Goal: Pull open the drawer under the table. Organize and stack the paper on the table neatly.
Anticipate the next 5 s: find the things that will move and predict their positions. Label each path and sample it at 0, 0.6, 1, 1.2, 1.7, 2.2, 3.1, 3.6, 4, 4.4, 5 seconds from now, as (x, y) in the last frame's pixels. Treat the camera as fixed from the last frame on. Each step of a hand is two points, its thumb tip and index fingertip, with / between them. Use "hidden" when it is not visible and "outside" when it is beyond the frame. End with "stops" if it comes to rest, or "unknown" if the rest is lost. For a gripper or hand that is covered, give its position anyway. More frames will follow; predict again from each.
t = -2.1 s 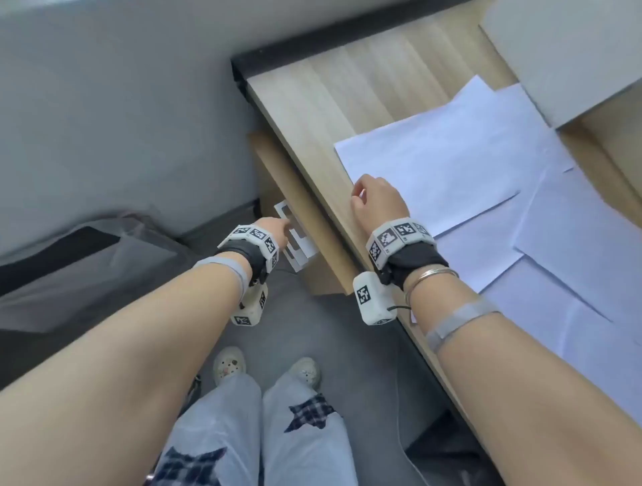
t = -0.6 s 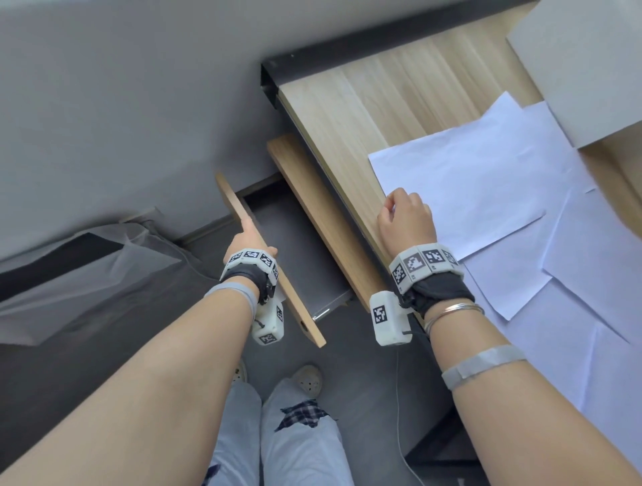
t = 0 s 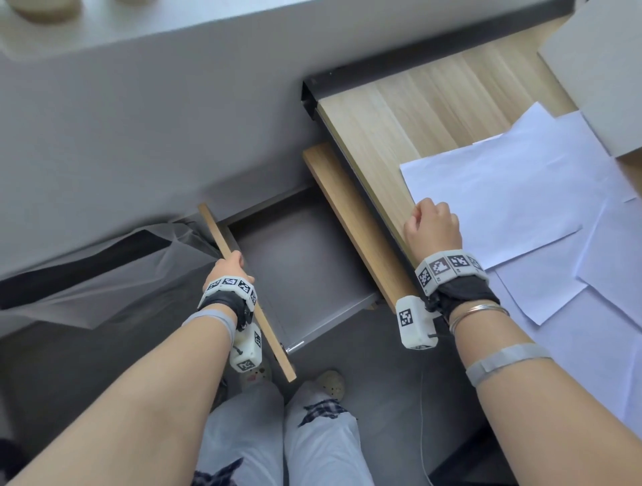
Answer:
wood-fronted gray drawer: (289, 273) (272, 286) (313, 274) (313, 274) (313, 274) (313, 274) hidden hidden hidden hidden hidden
stack of white paper: (494, 195) (494, 195) (494, 195) (494, 195) (499, 207) (522, 219) (501, 225) (499, 224) (490, 229) (490, 228) (499, 215)
white paper sheet: (614, 256) (614, 256) (614, 256) (614, 256) (614, 256) (614, 256) (614, 256) (614, 256) (614, 256) outside outside
left hand: (247, 280)/(240, 270) (207, 302)/(200, 291) (261, 263)/(256, 260) (333, 222)/(332, 220) (460, 229)/(451, 225) (475, 239)/(469, 248) (493, 173)/(471, 161) (508, 177)/(477, 168) (507, 183)/(485, 172) (505, 182)/(484, 172) (514, 198)/(506, 181)
right hand: (417, 215)/(418, 216) (418, 216)/(420, 217) (447, 226)/(440, 224) (503, 244)/(490, 243) (572, 302)/(580, 277) (577, 297)/(597, 285) (544, 259)/(542, 273) (559, 255)/(555, 265) (594, 258)/(602, 250) (594, 276)/(601, 255) (604, 183)/(595, 190)

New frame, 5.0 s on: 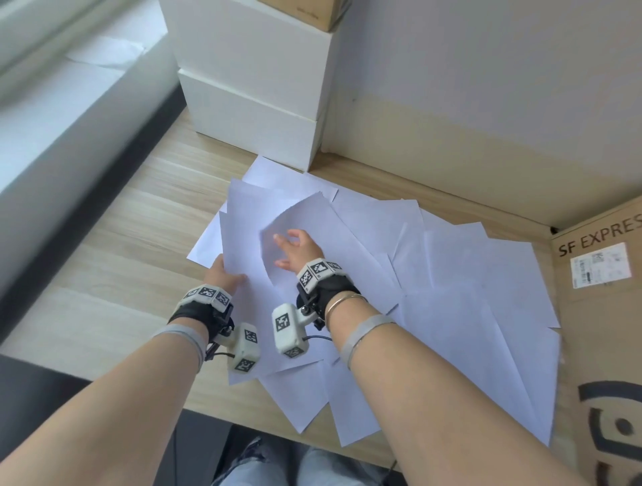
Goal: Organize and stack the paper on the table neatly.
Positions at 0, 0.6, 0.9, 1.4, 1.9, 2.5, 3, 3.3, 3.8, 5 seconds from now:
stack of white paper: (259, 281) (291, 280) (292, 269) (293, 276) (291, 280) (284, 278) (300, 282) (281, 290) (304, 265) (354, 221)
white paper sheet: (326, 256) (296, 274) hidden hidden hidden hidden hidden hidden hidden hidden
white paper sheets: (466, 351) (466, 351) (466, 351) (467, 347) (389, 312) (348, 325) (415, 269) (348, 273) (307, 255) hidden
left hand: (242, 279)/(234, 263) (264, 267)/(250, 259) (260, 276)/(253, 257) (261, 282)/(251, 265) (262, 285)/(253, 268) (267, 286)/(258, 269) (264, 295)/(257, 276) (270, 288)/(259, 276) (271, 292)/(267, 275) (303, 216)/(306, 212)
right hand: (276, 239)/(286, 235) (342, 276)/(356, 266) (365, 272)/(364, 262) (407, 324)/(424, 294) (359, 268)/(365, 259) (391, 309)/(400, 300) (462, 271)/(457, 266) (399, 272)/(397, 266) (346, 273)/(367, 253) (362, 236)/(381, 234)

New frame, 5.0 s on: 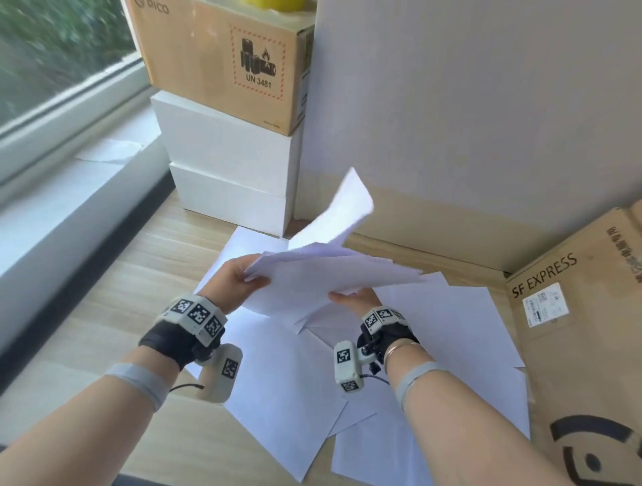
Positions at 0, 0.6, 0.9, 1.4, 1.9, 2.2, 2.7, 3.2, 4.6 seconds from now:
stack of white paper: (316, 281) (315, 249) (323, 259) (334, 265) (337, 269) (332, 272) (331, 276) (336, 257) (347, 338)
white paper sheets: (487, 386) hidden hidden hidden hidden hidden hidden hidden (464, 441)
left hand: (271, 280)/(273, 276) (271, 261)/(272, 246) (294, 267)/(286, 251) (302, 262)/(293, 240) (313, 271)/(299, 255) (308, 265)/(295, 244) (305, 263)/(297, 257) (313, 248)/(302, 242) (323, 324)/(316, 325)
right hand: (328, 292)/(347, 289) (361, 252)/(388, 232) (371, 262)/(375, 262) (369, 256)/(378, 245) (372, 260)/(381, 251) (406, 225)/(397, 234) (417, 218)/(397, 223) (377, 261)/(393, 244) (479, 411)/(516, 413)

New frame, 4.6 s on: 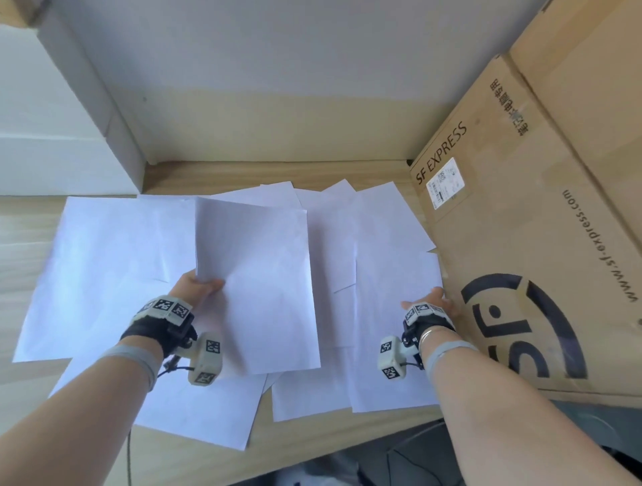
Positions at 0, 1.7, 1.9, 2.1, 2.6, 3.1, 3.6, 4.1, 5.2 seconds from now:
stack of white paper: (257, 288) (244, 294) (243, 295) (241, 292) (239, 302) (238, 314) (253, 314) (254, 317) (234, 320)
white paper sheets: (396, 331) hidden (344, 268) (335, 261) (333, 281) (330, 287) (370, 300) (379, 299) (306, 296)
left hand: (222, 284)/(217, 286) (209, 289)/(207, 289) (209, 289)/(207, 289) (206, 287)/(205, 288) (203, 297)/(201, 298) (204, 308)/(201, 310) (218, 307)/(214, 309) (220, 313)/(217, 313) (217, 309)/(215, 306)

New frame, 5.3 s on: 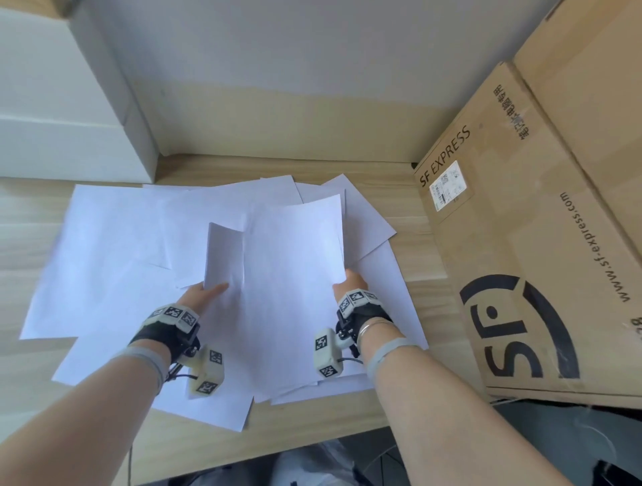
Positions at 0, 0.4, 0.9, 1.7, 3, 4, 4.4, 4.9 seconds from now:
stack of white paper: (236, 311) (259, 300) (222, 288) (232, 283) (237, 288) (222, 299) (247, 296) (246, 199)
white paper sheets: (296, 293) (264, 289) hidden hidden hidden hidden hidden hidden
white paper sheets: (361, 220) (361, 220) (323, 217) (315, 223) (330, 220) (271, 282) (246, 294) hidden
left hand: (228, 286)/(221, 290) (230, 296)/(224, 296) (185, 284)/(181, 285) (196, 278)/(192, 281) (200, 284)/(197, 285) (205, 279)/(199, 286) (216, 301)/(208, 300) (208, 244)/(199, 237)
right hand: (340, 282)/(339, 276) (302, 276)/(313, 279) (296, 245)/(318, 231) (335, 226)/(349, 212) (352, 241)/(351, 243) (311, 261)/(315, 254) (283, 263)/(287, 262) (293, 228)/(301, 232)

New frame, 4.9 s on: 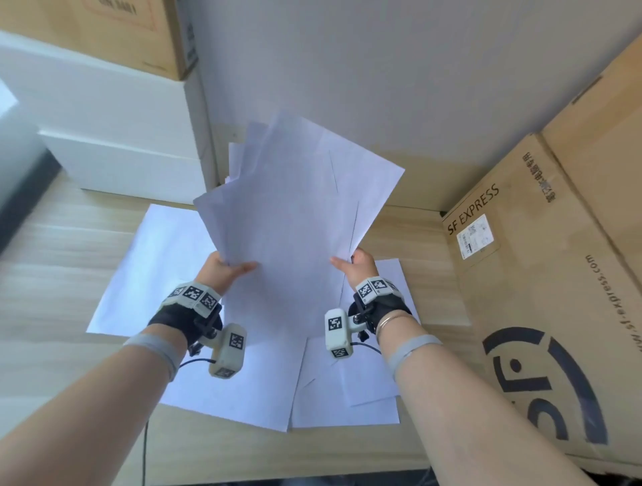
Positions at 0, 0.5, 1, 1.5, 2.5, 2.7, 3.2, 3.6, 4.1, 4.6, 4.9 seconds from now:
stack of white paper: (293, 230) (282, 224) (273, 243) (275, 248) (217, 293) (191, 318) (190, 323) (197, 327) (216, 326) (218, 336) (223, 339)
white paper sheets: (236, 376) (236, 376) (236, 376) (236, 376) (236, 376) (236, 376) (250, 334) (269, 318) (297, 296) (300, 278) (237, 316)
left hand: (257, 265)/(249, 258) (247, 221)/(231, 194) (241, 237)/(232, 219) (248, 245)/(240, 240) (184, 288)/(181, 286) (152, 315)/(144, 314) (149, 325)/(144, 324) (162, 321)/(155, 322) (181, 322)/(172, 324) (188, 329)/(174, 332) (189, 323)/(180, 328)
right hand: (330, 260)/(336, 265) (318, 224)/(326, 214) (313, 197)/(320, 197) (316, 186)/(328, 176) (258, 261)/(262, 266) (258, 298)/(260, 289) (268, 319)/(279, 308) (295, 318)/(305, 306) (343, 293)/(343, 290) (355, 276)/(354, 273) (291, 303)/(294, 299)

